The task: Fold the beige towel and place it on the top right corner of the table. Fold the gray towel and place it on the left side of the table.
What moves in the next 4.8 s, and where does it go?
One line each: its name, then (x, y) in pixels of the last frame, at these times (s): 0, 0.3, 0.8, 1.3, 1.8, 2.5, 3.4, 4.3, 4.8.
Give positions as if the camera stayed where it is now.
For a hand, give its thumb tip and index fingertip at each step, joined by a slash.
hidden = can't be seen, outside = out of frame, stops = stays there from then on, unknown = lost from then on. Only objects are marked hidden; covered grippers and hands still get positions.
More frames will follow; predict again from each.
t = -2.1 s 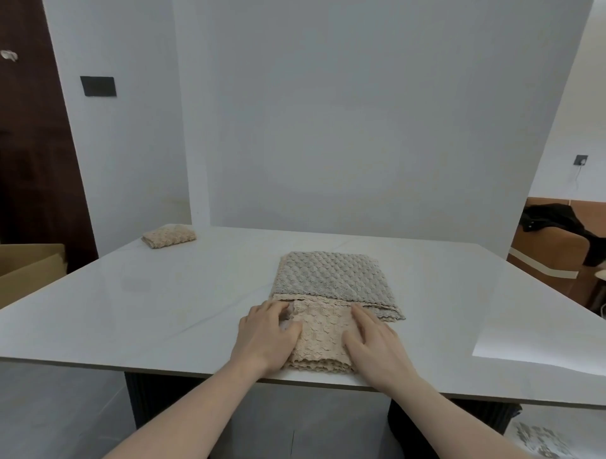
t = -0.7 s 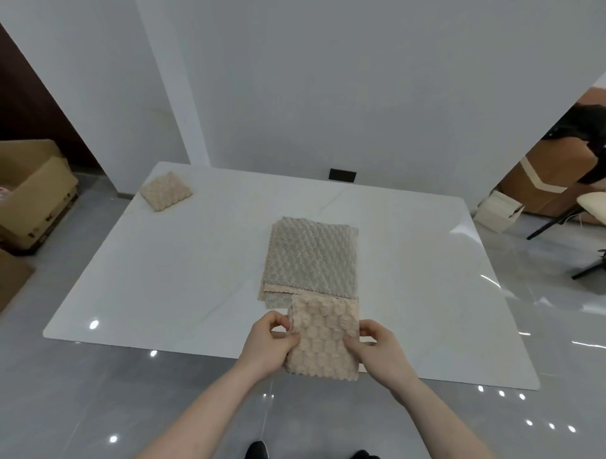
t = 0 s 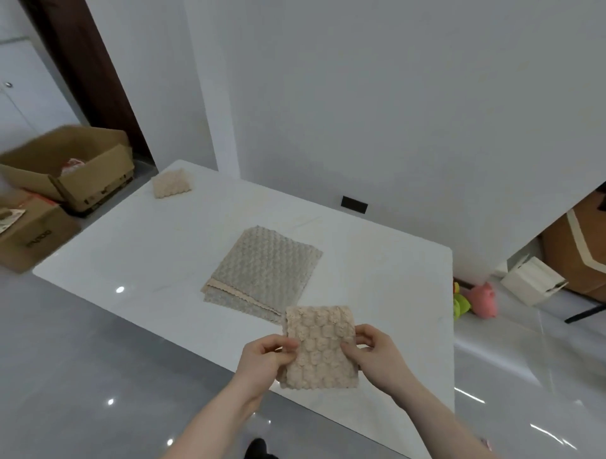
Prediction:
beige textured towel: (320, 347) (345, 336) (387, 326) (416, 325) (430, 292) (422, 268) (426, 272) stops
left hand: (289, 359)/(297, 351) (322, 342)/(330, 322) (374, 336)/(376, 313) (419, 338)/(407, 313) (435, 295)/(420, 281) (437, 281)/(440, 276) (407, 373)/(396, 352) (340, 369)/(335, 344) (255, 358)/(260, 334)
right hand: (343, 342)/(342, 338) (371, 331)/(370, 327) (415, 314)/(415, 312) (441, 309)/(439, 307) (449, 276)/(445, 272) (443, 279)/(428, 271) (450, 342)/(430, 321) (382, 348)/(369, 323) (328, 349)/(321, 321)

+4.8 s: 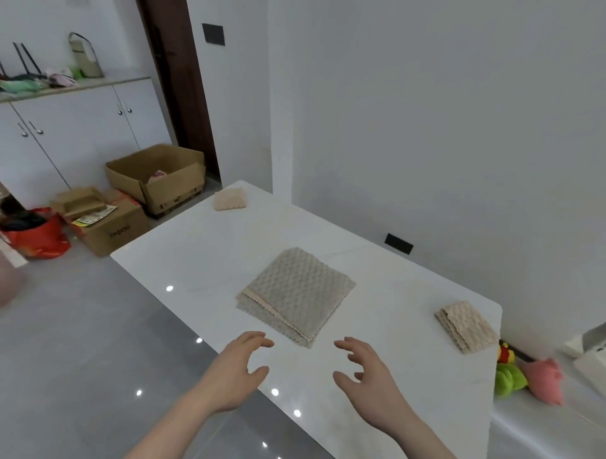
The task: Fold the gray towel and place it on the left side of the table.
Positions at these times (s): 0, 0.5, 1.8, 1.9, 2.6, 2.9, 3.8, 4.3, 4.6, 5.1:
gray textured towel: (299, 290) (299, 290) (299, 290) (299, 290) (297, 289) (299, 288) (290, 286) (285, 299) (281, 306) (244, 314)
left hand: (267, 365)/(276, 343) (237, 357)/(247, 336) (258, 293)/(268, 278) (258, 295)/(267, 280) (249, 291)/(259, 286) (252, 286)/(260, 284) (242, 284)/(247, 283) (237, 300)/(237, 302) (227, 308)/(229, 309) (179, 286)/(183, 286)
right hand: (338, 373)/(335, 344) (314, 372)/(314, 345) (285, 321)/(295, 309) (286, 321)/(295, 310) (290, 331)/(300, 322) (293, 327)/(299, 320) (296, 329)/(290, 329) (286, 334)/(282, 329) (286, 349)/(281, 337) (257, 343)/(251, 341)

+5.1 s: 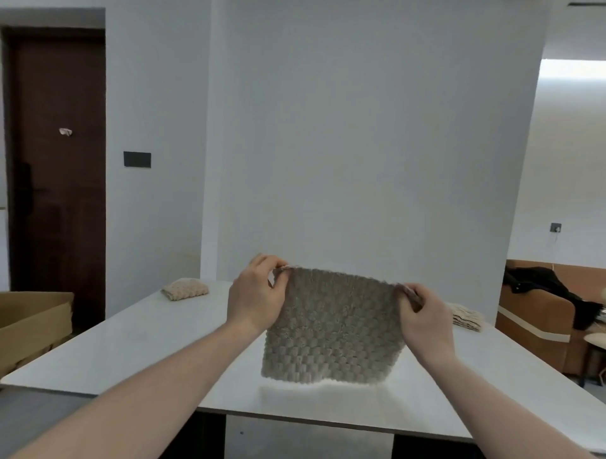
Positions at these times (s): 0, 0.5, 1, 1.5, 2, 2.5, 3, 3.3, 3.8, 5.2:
gray textured towel: (332, 325) (339, 367) (334, 372) (332, 369) (330, 378) (333, 385) (332, 380) (329, 386) (340, 391) (329, 392)
left hand: (288, 267)/(289, 270) (280, 284)/(274, 294) (284, 303)/(288, 307) (281, 314)/(290, 305) (276, 342)/(288, 331) (267, 390)/(285, 382) (267, 365)/(287, 337) (259, 402)/(278, 393) (312, 381)/(319, 371) (277, 380)/(269, 358)
right hand: (402, 295)/(394, 296) (388, 300)/(382, 303) (380, 318)/(370, 317) (383, 319)/(370, 314) (395, 348)/(380, 346) (401, 404)/(391, 405) (402, 374)/(387, 373) (396, 417)/(390, 423) (375, 382)/(366, 385) (369, 383)/(386, 370)

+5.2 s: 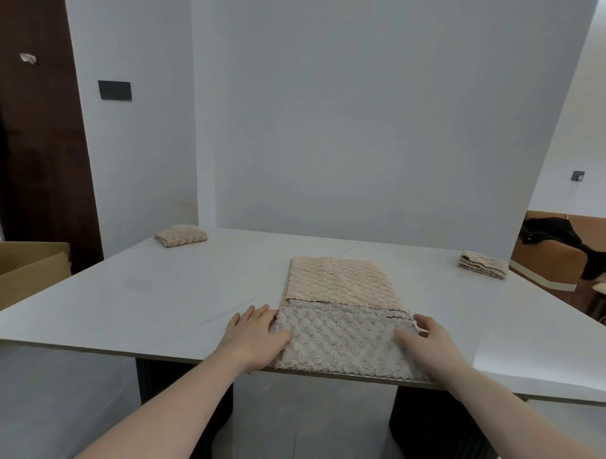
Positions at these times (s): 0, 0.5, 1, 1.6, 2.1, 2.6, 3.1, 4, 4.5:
gray textured towel: (345, 342) (342, 343) (327, 333) (307, 336) stops
left hand: (288, 330)/(278, 307) (287, 331)/(276, 328) (287, 329)/(276, 326) (285, 323)/(274, 296) (304, 326)/(295, 327) (286, 326)/(274, 314) (298, 341)/(300, 309) (291, 322)/(280, 311) (293, 328)/(281, 322)
right hand: (394, 333)/(411, 319) (391, 340)/(411, 339) (355, 291)/(367, 269) (310, 308)/(310, 293) (334, 329)/(342, 312) (333, 331)/(339, 298) (323, 319)/(327, 285) (325, 339)/(338, 305) (326, 337)/(342, 302)

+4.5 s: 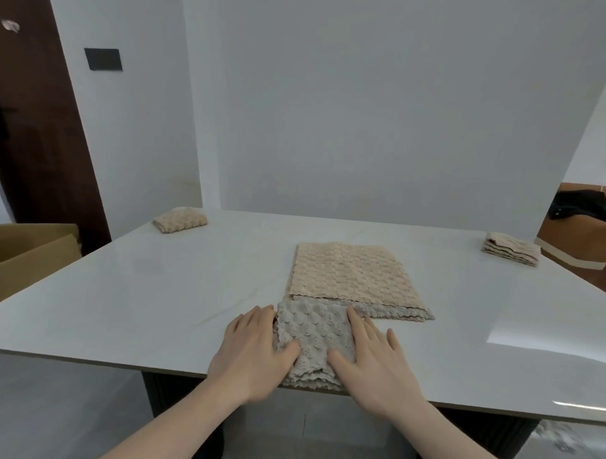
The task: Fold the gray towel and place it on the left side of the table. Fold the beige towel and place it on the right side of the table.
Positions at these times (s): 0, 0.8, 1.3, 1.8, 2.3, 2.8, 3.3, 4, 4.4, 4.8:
gray textured towel: (314, 343) (320, 365) (364, 315) (435, 286) (327, 268) (228, 272) (174, 265) (137, 265) (131, 277) (126, 249)
left hand: (294, 336)/(282, 326) (287, 321)/(293, 314) (339, 219)/(336, 223) (442, 204)/(430, 216) (314, 186)/(308, 190) (182, 196)/(182, 196) (121, 203)/(122, 210) (86, 226)/(92, 225) (86, 232)/(88, 234) (63, 206)/(79, 203)
right hand: (333, 347)/(352, 302) (343, 314)/(336, 304) (410, 232)/(397, 232) (502, 195)/(493, 201) (367, 181)/(375, 201) (241, 192)/(262, 197) (175, 178)/(187, 182) (131, 204)/(134, 202) (134, 228)/(146, 225) (109, 203)/(128, 202)

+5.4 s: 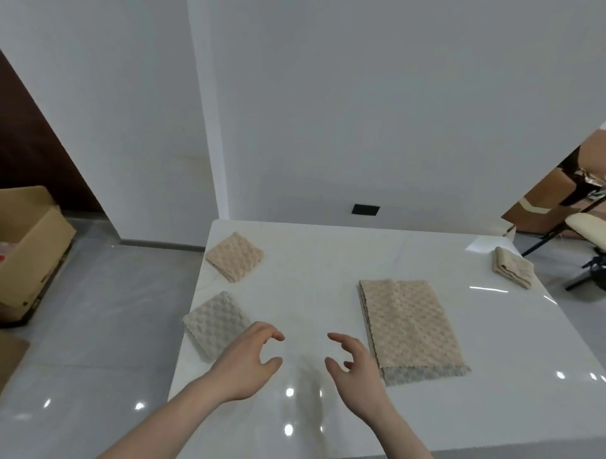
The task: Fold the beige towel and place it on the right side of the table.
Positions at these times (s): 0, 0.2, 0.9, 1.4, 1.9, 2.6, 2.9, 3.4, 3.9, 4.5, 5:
left hand: (281, 355)/(286, 336) (340, 371)/(341, 353) (399, 408)/(395, 388) (443, 410)/(434, 391) (442, 381)/(432, 363) (404, 374)/(402, 353) (402, 375)/(401, 356) (401, 379)/(400, 363) (394, 366)/(397, 363) (394, 373)/(397, 366) (407, 378)/(408, 372)
right hand: (329, 360)/(328, 335) (383, 379)/(379, 356) (454, 403)/(447, 382) (502, 401)/(493, 383) (493, 375)/(484, 361) (439, 369)/(437, 352) (441, 368)/(437, 351) (457, 379)/(451, 363) (458, 368)/(450, 364) (459, 366)/(452, 360) (479, 369)/(475, 366)

